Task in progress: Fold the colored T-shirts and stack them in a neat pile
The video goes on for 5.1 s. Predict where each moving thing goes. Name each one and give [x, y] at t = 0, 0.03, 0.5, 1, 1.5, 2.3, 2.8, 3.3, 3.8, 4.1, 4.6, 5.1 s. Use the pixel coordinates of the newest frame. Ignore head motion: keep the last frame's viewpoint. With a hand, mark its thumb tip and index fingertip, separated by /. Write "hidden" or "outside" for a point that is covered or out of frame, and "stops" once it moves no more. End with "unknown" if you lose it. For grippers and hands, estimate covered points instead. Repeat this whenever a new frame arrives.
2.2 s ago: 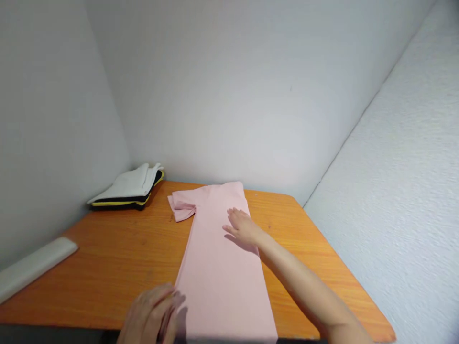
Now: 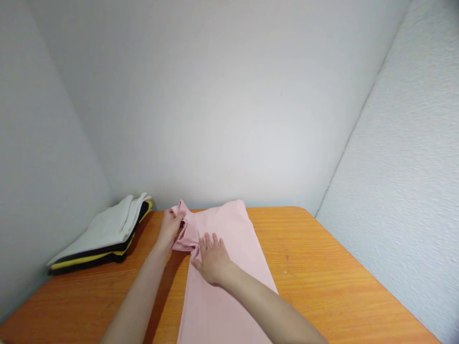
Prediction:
pink T-shirt: [226, 268] [228, 267] [230, 269] [225, 269] [229, 278] [229, 278] [229, 278] [229, 278] [229, 278] [235, 302] outside outside
right hand: [191, 260]/[201, 239] [189, 265]/[199, 242] outside/[177, 291] [206, 231]/[205, 226] [228, 225]/[239, 215] [241, 322]/[234, 276] outside outside outside outside unknown

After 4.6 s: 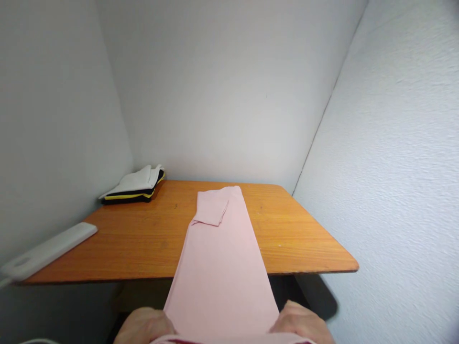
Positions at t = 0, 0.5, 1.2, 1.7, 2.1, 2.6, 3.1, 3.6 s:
pink T-shirt: [222, 250] [223, 240] [221, 223] [221, 223] [221, 223] [225, 243] [224, 248] [276, 226]
right hand: outside/[270, 341] [279, 238]/[270, 231] [228, 210]/[233, 201] unknown

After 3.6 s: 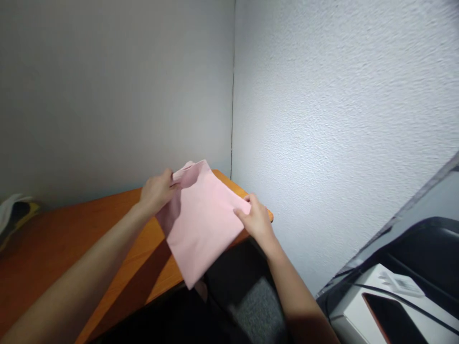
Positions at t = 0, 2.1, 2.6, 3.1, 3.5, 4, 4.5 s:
pink T-shirt: [203, 218] [232, 208] stops
white T-shirt: [9, 210] outside outside [60, 284] [77, 291] [65, 314] outside
left hand: [179, 186]/[171, 184] outside outside outside/[36, 323] [128, 288]/[136, 263] [97, 282]/[118, 271] [68, 343]/[87, 338]

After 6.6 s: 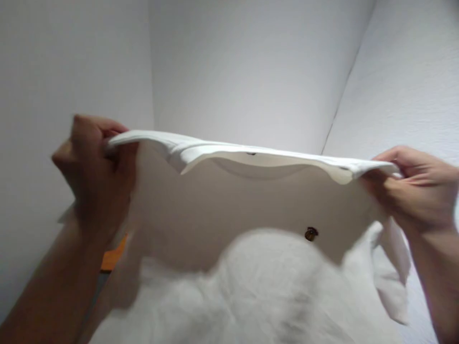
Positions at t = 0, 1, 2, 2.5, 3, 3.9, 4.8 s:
white T-shirt: [247, 258] [242, 228] [237, 223] [225, 235] [229, 231] [239, 219] [229, 244]
left hand: [130, 142]/[123, 137] [215, 192]/[206, 188] [326, 249]/[331, 243] unknown
right hand: [359, 167]/[370, 173] [263, 200]/[266, 194] [289, 178]/[290, 182] [284, 188]/[287, 190] unknown

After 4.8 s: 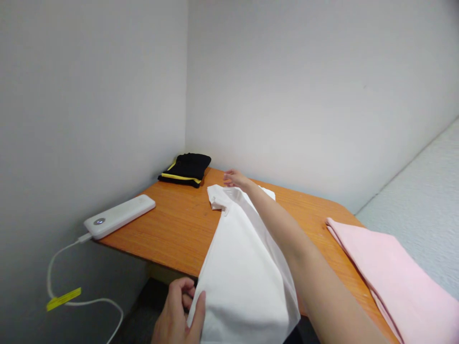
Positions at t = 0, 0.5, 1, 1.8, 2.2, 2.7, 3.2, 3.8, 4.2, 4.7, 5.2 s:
white T-shirt: [240, 258] [252, 249] [264, 252] [290, 260] [290, 260] [290, 260] [254, 239] [258, 235] [262, 236] stops
right hand: [225, 176]/[226, 175] [262, 205]/[263, 199] [273, 204]/[273, 196] [280, 233]/[280, 219] [280, 233]/[279, 218] [259, 211]/[263, 199] [247, 210]/[254, 197] [247, 210]/[254, 197] [244, 212]/[253, 201] [226, 247]/[233, 221] [229, 255]/[227, 229]

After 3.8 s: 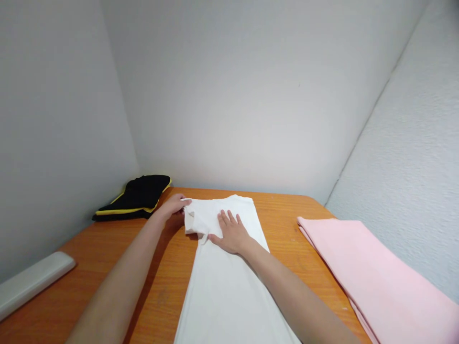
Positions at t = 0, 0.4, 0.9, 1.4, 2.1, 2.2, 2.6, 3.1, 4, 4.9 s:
white T-shirt: [228, 263] [228, 267] [235, 263] [235, 260] [228, 275] [225, 276] [227, 275] [233, 268] stops
left hand: [196, 202]/[191, 204] [214, 194]/[211, 198] [229, 216]/[230, 213] [230, 219]/[230, 212] [217, 214]/[219, 210] [219, 216]/[218, 209] [218, 216]/[218, 207] [230, 223]/[227, 213] [232, 290]/[228, 258] outside
right hand: [209, 236]/[220, 215] [205, 239]/[218, 220] [175, 303]/[190, 256] [165, 326]/[176, 275] [207, 238]/[206, 241] [207, 241]/[205, 243] [206, 244]/[205, 244] [242, 231]/[247, 216] [258, 293]/[253, 255] outside/[279, 332]

